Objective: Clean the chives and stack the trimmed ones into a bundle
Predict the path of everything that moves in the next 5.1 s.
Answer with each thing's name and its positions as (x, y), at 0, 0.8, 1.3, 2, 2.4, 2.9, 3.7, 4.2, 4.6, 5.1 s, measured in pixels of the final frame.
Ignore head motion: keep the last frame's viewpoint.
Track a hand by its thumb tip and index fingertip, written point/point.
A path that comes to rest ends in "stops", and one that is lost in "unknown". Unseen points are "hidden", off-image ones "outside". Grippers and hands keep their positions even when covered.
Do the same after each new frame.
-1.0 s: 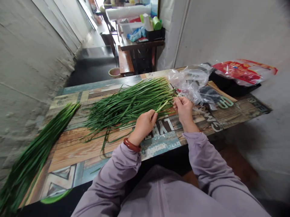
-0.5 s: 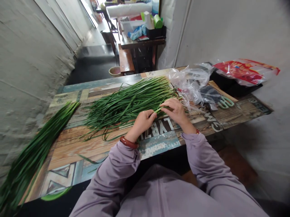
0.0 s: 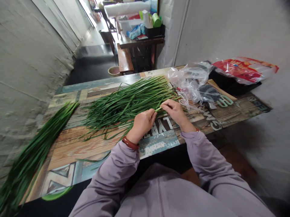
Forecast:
small bunch of chives: (157, 110) (158, 111) (156, 112) (147, 106) (146, 106) (150, 110) stops
left hand: (156, 113)/(153, 118) (157, 114)/(155, 119) (152, 115)/(151, 117) (144, 110)/(144, 109) (146, 109)/(146, 112) (151, 111)/(151, 115) (152, 114)/(148, 118) stops

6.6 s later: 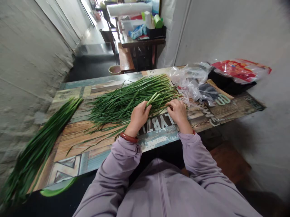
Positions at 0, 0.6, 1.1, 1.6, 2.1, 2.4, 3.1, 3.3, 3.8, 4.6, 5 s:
small bunch of chives: (150, 102) (145, 99) (150, 103) (151, 104) (151, 105) (152, 106) (147, 101) (150, 104) (151, 105) (151, 106) (152, 107)
right hand: (169, 107)/(166, 106) (164, 107)/(163, 106) (165, 106)/(164, 102) (164, 106)/(162, 104) (157, 111)/(157, 111) (158, 110)/(158, 111) (173, 104)/(170, 103) (164, 109)/(161, 106) (163, 111)/(161, 110) (173, 101)/(171, 103) (164, 107)/(163, 104)

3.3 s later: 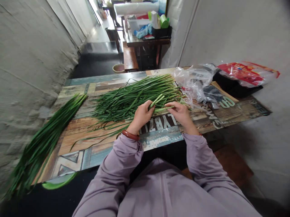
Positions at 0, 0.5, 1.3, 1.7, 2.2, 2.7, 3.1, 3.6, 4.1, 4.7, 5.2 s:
small bunch of chives: (154, 103) (155, 104) (155, 105) (156, 106) (156, 106) (158, 107) (159, 107) (155, 103) (151, 101) stops
left hand: (154, 107)/(152, 110) (155, 108)/(153, 111) (156, 109)/(151, 112) (157, 109)/(152, 112) (157, 109)/(152, 113) (158, 110)/(156, 113) (158, 111)/(157, 113) (154, 107)/(152, 110) (152, 103)/(150, 108) (151, 103)/(152, 104) (154, 101)/(155, 103)
right hand: (168, 108)/(165, 105) (166, 111)/(165, 110) (177, 102)/(175, 103) (168, 106)/(167, 104) (166, 108)/(163, 110) (176, 101)/(175, 108) (164, 109)/(164, 109) (183, 100)/(181, 103) (179, 99)/(178, 96) (173, 98)/(172, 98) (171, 100)/(170, 102)

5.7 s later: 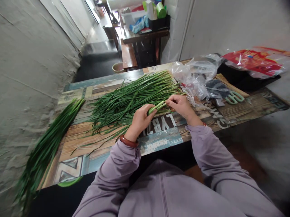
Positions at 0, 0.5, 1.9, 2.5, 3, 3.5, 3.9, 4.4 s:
left hand: (156, 111)/(156, 110) (154, 109)/(152, 116) (155, 111)/(152, 116) (155, 111)/(152, 115) (155, 112)/(154, 112) (156, 113)/(154, 112) (154, 109)/(154, 110) (152, 110)/(152, 110)
right hand: (165, 101)/(168, 105) (157, 110)/(155, 97) (161, 105)/(162, 108) (160, 107)/(161, 107) (178, 93)/(175, 100) (173, 95)/(171, 100) (179, 95)/(177, 90) (166, 103)/(164, 103)

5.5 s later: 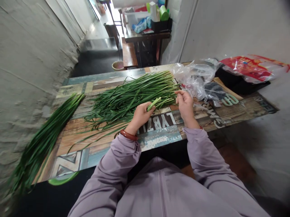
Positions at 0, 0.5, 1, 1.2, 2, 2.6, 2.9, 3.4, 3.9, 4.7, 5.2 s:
small bunch of chives: (152, 105) (153, 105) (158, 112) (157, 111) (148, 102) (152, 106) (152, 106) (153, 106) (152, 105) (153, 105) (157, 109)
left hand: (155, 107)/(150, 112) (155, 107)/(151, 113) (154, 114)/(157, 113) (153, 113)/(155, 113) (150, 103)/(151, 107) (155, 106)/(154, 110) (155, 106)/(153, 111) (156, 107)/(152, 112) (154, 106)/(150, 112) (153, 107)/(153, 108) (157, 111)/(158, 110)
right hand: (177, 94)/(174, 93) (166, 101)/(165, 102) (162, 106)/(162, 109) (174, 95)/(172, 101) (168, 103)/(167, 105) (164, 106)/(163, 106) (162, 107)/(161, 107) (162, 105)/(161, 104) (178, 93)/(175, 97) (182, 91)/(177, 100) (162, 104)/(161, 104)

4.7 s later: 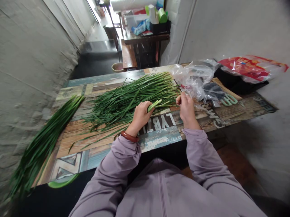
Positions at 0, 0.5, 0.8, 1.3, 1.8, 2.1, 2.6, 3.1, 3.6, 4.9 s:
small bunch of chives: (152, 106) (156, 110) (148, 102) (145, 102) (152, 107) (154, 108) (153, 107) (154, 107) (153, 105) (155, 107)
left hand: (152, 108)/(152, 109) (156, 112)/(158, 111) (151, 106)/(151, 108) (148, 104)/(150, 106) (156, 107)/(158, 108) (156, 109)/(154, 114) (155, 109)/(153, 113) (155, 109)/(151, 113) (154, 108)/(152, 112) (153, 110)/(153, 111)
right hand: (181, 92)/(177, 101) (161, 105)/(161, 105) (173, 97)/(170, 97) (167, 102)/(166, 103) (162, 104)/(165, 109) (161, 102)/(163, 109) (158, 109)/(156, 100) (160, 110)/(156, 101) (173, 100)/(168, 99) (171, 96)/(169, 104)

